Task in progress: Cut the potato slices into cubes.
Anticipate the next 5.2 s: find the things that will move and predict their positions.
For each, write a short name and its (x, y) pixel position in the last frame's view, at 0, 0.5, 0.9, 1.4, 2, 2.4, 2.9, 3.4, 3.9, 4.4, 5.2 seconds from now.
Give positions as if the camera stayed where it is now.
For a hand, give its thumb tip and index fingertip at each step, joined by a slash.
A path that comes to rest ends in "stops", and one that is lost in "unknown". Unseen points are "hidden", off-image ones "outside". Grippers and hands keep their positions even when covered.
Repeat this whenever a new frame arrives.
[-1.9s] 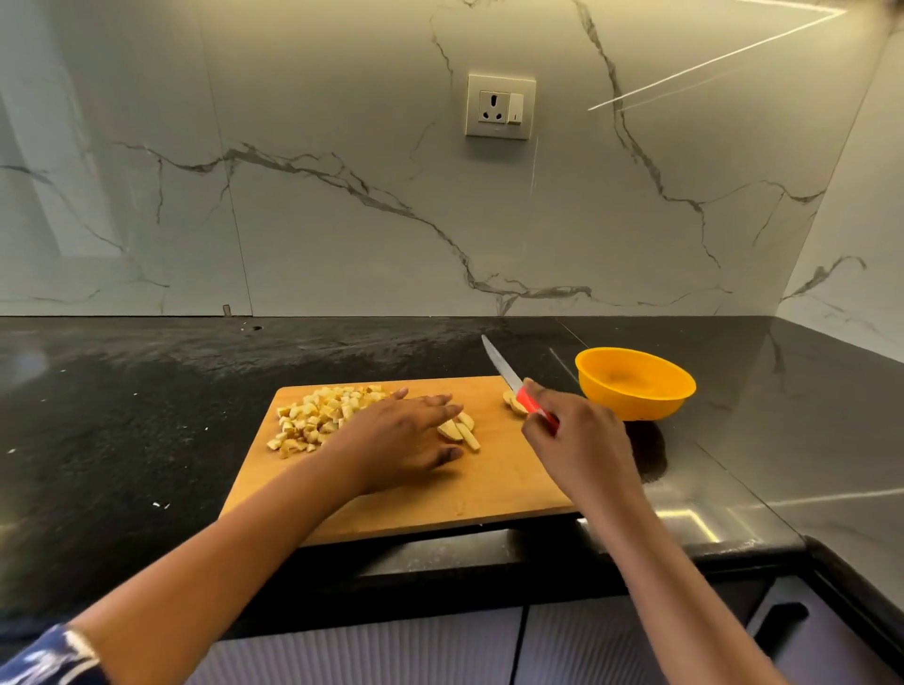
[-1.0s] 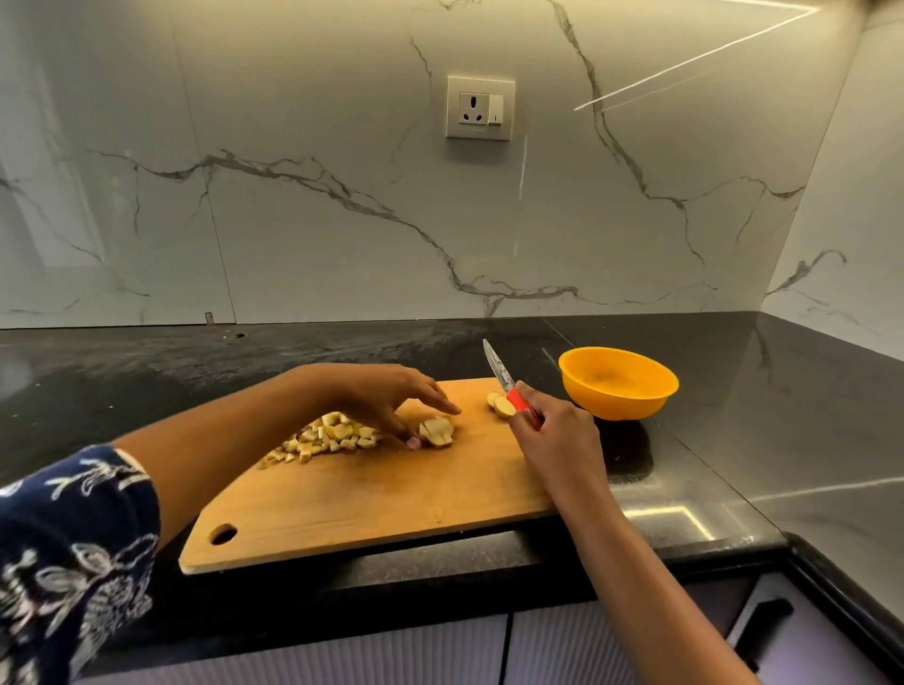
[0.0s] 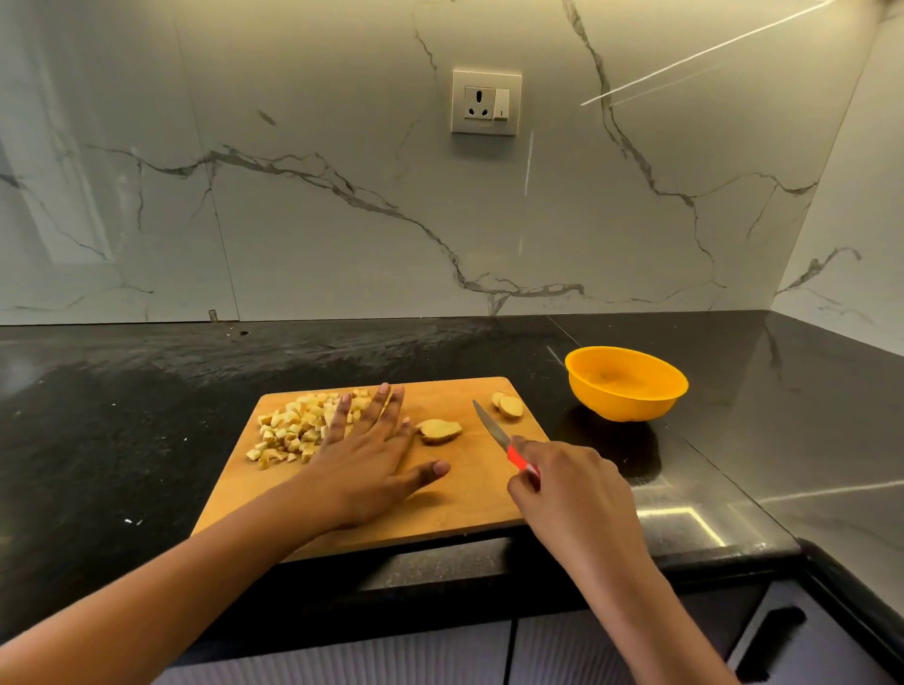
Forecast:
red-handled knife: (507, 445) (478, 457) (501, 449) (477, 451) (454, 435) (474, 448) (460, 447) (452, 443) (465, 446) stops
left hand: (445, 466)/(422, 403) (456, 464)/(428, 405) (423, 457)/(454, 422) (401, 461)/(437, 428) (403, 467)/(438, 430) (403, 467)/(438, 428) (403, 473)/(440, 427) (404, 479)/(439, 425) (402, 464)/(431, 425) (401, 447)/(414, 435) (400, 459)/(427, 430)
right hand: (505, 450)/(500, 408) (472, 458)/(471, 410) (495, 458)/(494, 408) (478, 461)/(471, 408) (452, 460)/(451, 406) (476, 452)/(470, 403) (463, 453)/(454, 401) (452, 458)/(448, 406) (470, 457)/(464, 398) (461, 451)/(453, 398) (460, 453)/(454, 399)

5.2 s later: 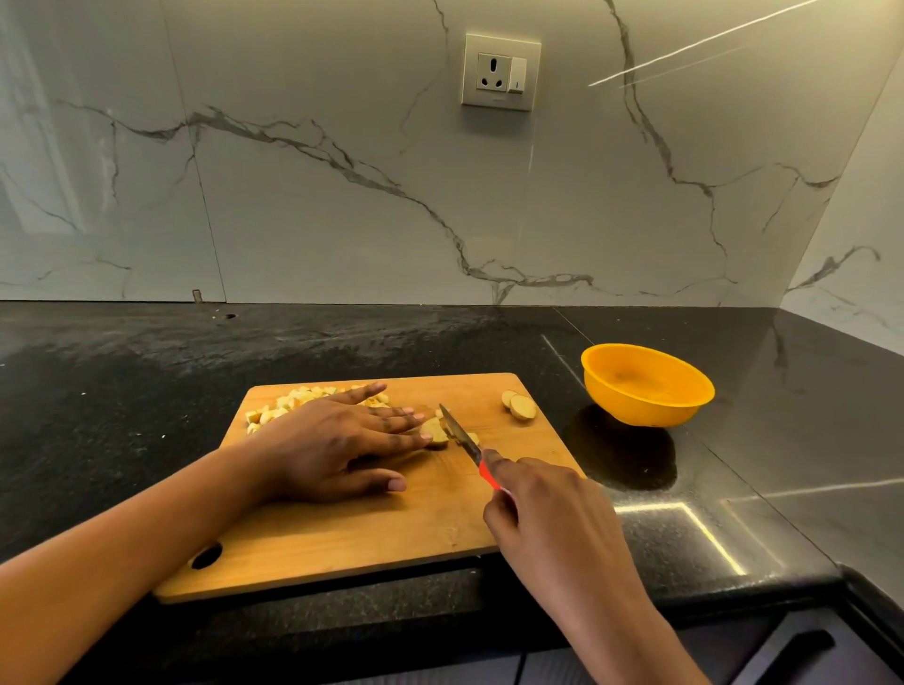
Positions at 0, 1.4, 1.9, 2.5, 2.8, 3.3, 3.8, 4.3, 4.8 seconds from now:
red-handled knife: (475, 453) (451, 447) (484, 491) (487, 442) (493, 423) (510, 374) (507, 380) (512, 381) (521, 378)
bunch of potato strips: (438, 431) (447, 434) (446, 432) (444, 434) (444, 434) (450, 437) (344, 393) hidden hidden
left hand: (405, 467)/(434, 433) (404, 469)/(439, 432) (405, 472)/(432, 438) (434, 466)/(466, 417) (402, 431)/(418, 415) (464, 451)/(488, 432) (357, 398)/(374, 395) (407, 414)/(431, 406) (381, 383)/(403, 381)
right hand: (475, 465)/(468, 403) (452, 458)/(442, 400) (507, 555)/(482, 501) (507, 514)/(477, 451) (527, 488)/(500, 432) (522, 395)/(523, 351) (519, 399)/(521, 359) (524, 401)/(528, 361) (531, 399)/(538, 359)

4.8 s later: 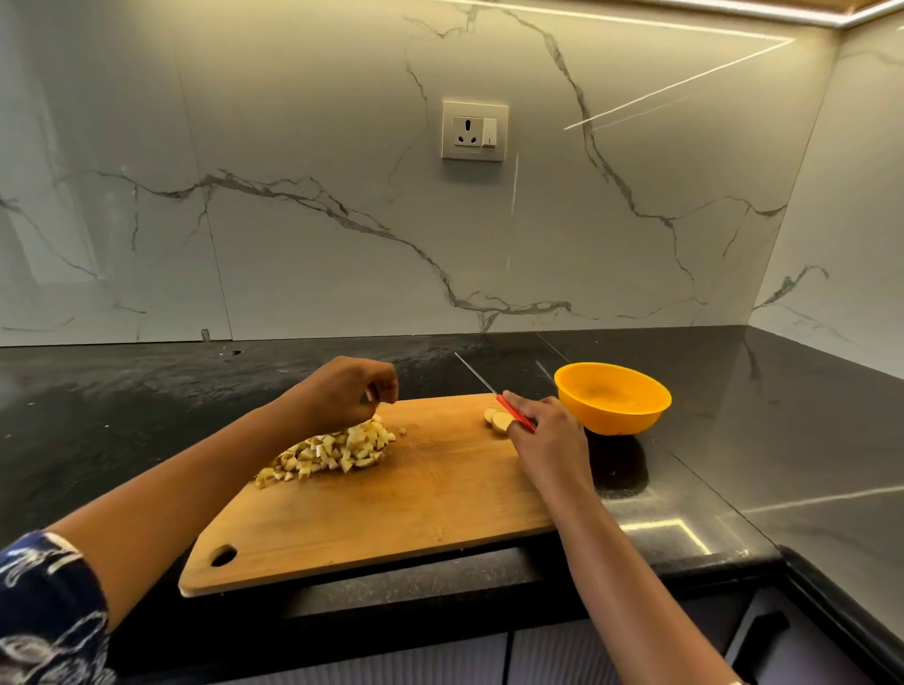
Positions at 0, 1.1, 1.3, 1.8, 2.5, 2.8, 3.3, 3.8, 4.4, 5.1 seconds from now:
red-handled knife: (499, 395) (522, 385) (521, 384) (523, 383) (513, 388) (481, 439) (451, 465) (441, 461) (447, 478) (431, 463)
large round potato slice: (501, 421) (508, 417) (507, 406) (438, 421) (424, 457) (427, 451) (423, 449) (423, 449) (428, 451) (417, 446)
left hand: (375, 404)/(394, 401) (518, 427)/(516, 407) (517, 420)/(515, 397) (428, 440)/(461, 403) (426, 470)/(430, 440) (420, 460)/(432, 429) (403, 474)/(428, 450) stops
right hand: (507, 414)/(513, 378) (532, 404)/(538, 371) (530, 404)/(537, 369) (535, 403)/(543, 373) (521, 409)/(531, 378) (493, 451)/(488, 407) (457, 475)/(453, 421) (448, 481)/(441, 425) (452, 499)/(445, 440) (438, 478)/(432, 422)

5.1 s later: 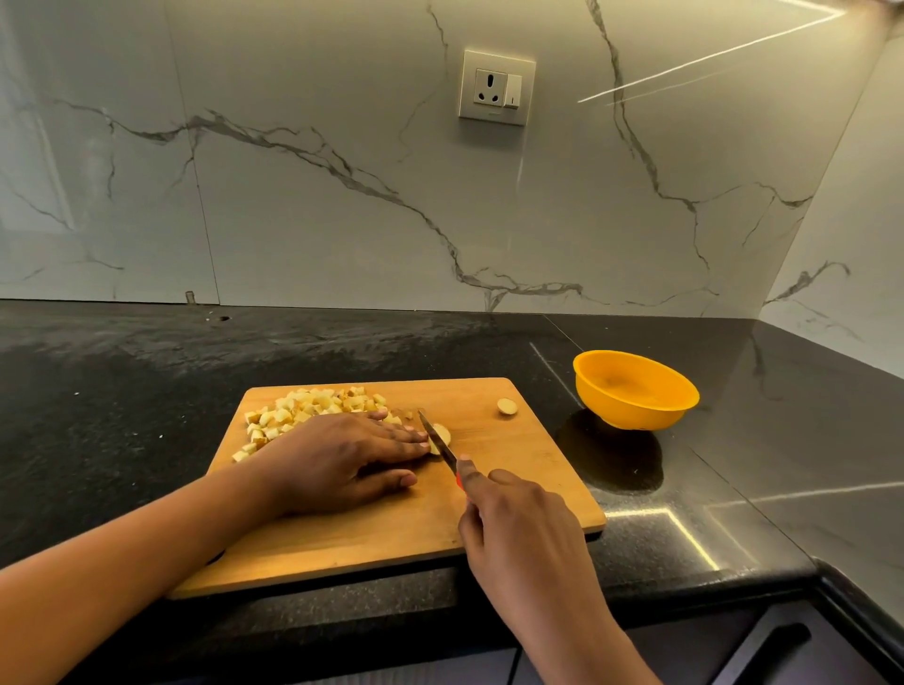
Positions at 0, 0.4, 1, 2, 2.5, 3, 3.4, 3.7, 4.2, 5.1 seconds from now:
red-handled knife: (448, 456) (447, 469) (463, 463) (473, 460) (460, 469) (452, 481) (449, 470) (427, 467) (440, 490) (526, 470)
left hand: (415, 475)/(442, 434) (414, 475)/(440, 440) (415, 442)/(431, 429) (417, 444)/(418, 424) (416, 447)/(424, 435) (417, 447)/(420, 436) (406, 445)/(414, 431) (408, 445)/(415, 433) (380, 424)/(393, 411) (394, 433)/(396, 423)
right hand: (456, 475)/(450, 411) (453, 505)/(443, 434) (473, 463)/(466, 417) (476, 468)/(474, 407) (466, 477)/(458, 414) (454, 498)/(441, 449) (453, 475)/(445, 408) (435, 484)/(426, 443) (467, 506)/(442, 433) (544, 486)/(522, 417)

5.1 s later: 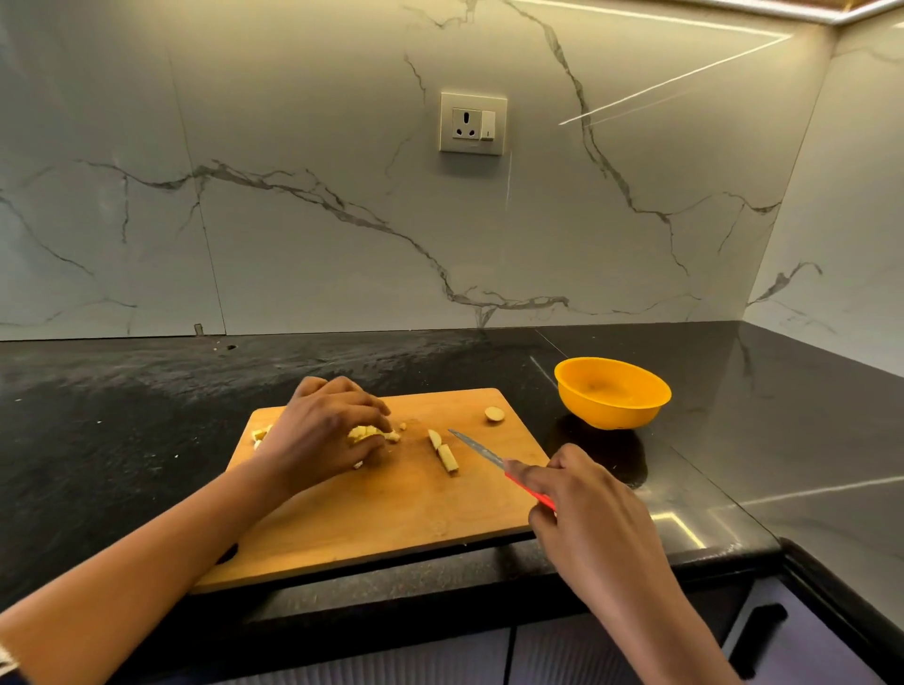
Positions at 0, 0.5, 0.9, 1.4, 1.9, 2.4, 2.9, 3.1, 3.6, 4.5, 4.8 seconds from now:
red-handled knife: (503, 465) (512, 464) (461, 482) (445, 486) (430, 477) (439, 481) (433, 496) (447, 504) (499, 383) (506, 399) (507, 400)
curved potato strip: (435, 438) (434, 439) (414, 459) (411, 460) (411, 457) (407, 462) (405, 458) (403, 459) hidden hidden hidden
left hand: (388, 442)/(390, 433) (434, 435)/(437, 423) (417, 458)/(413, 430) (405, 474)/(411, 458) (408, 473)/(410, 462) (405, 464)/(412, 448) (403, 464)/(410, 452) (398, 461)/(404, 444) (420, 461)/(430, 436) (473, 456)/(464, 427) (423, 429)/(442, 417)
right hand: (520, 479)/(497, 418) (524, 482)/(505, 421) (469, 491)/(463, 428) (452, 504)/(448, 437) (444, 500)/(432, 438) (447, 493)/(441, 428) (445, 519)/(430, 455) (463, 521)/(442, 455) (507, 399)/(509, 362) (514, 411)/(516, 375) (515, 412)/(517, 377)

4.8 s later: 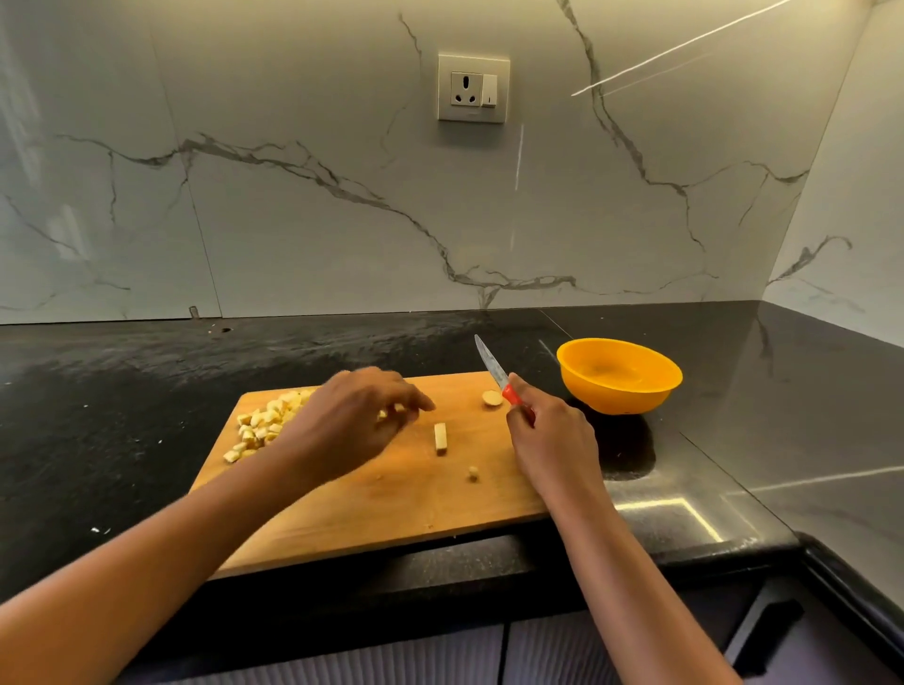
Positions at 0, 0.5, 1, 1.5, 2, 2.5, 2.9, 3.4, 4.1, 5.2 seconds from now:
red-handled knife: (504, 383) (516, 382) (502, 385) (503, 386) (451, 445) (441, 455) (438, 451) (450, 468) (413, 453) (425, 459)
thick rectangular potato strip: (441, 438) (441, 438) (441, 438) (445, 429) (404, 433) (401, 435) (394, 434) (392, 438) stops
left hand: (413, 413)/(433, 401) (449, 427)/(462, 416) (325, 380)/(334, 364) (450, 432)/(449, 405) (391, 439)/(401, 423) (393, 449)/(400, 438) (366, 450)/(408, 429) (372, 453)/(404, 429) (369, 455)/(404, 435) (368, 449)/(397, 434)
right hand: (512, 396)/(515, 359) (527, 394)/(528, 361) (510, 399)/(511, 364) (512, 401)/(513, 365) (461, 456)/(448, 402) (451, 461)/(437, 405) (447, 461)/(433, 409) (464, 475)/(447, 413) (420, 467)/(412, 411) (434, 469)/(423, 407)

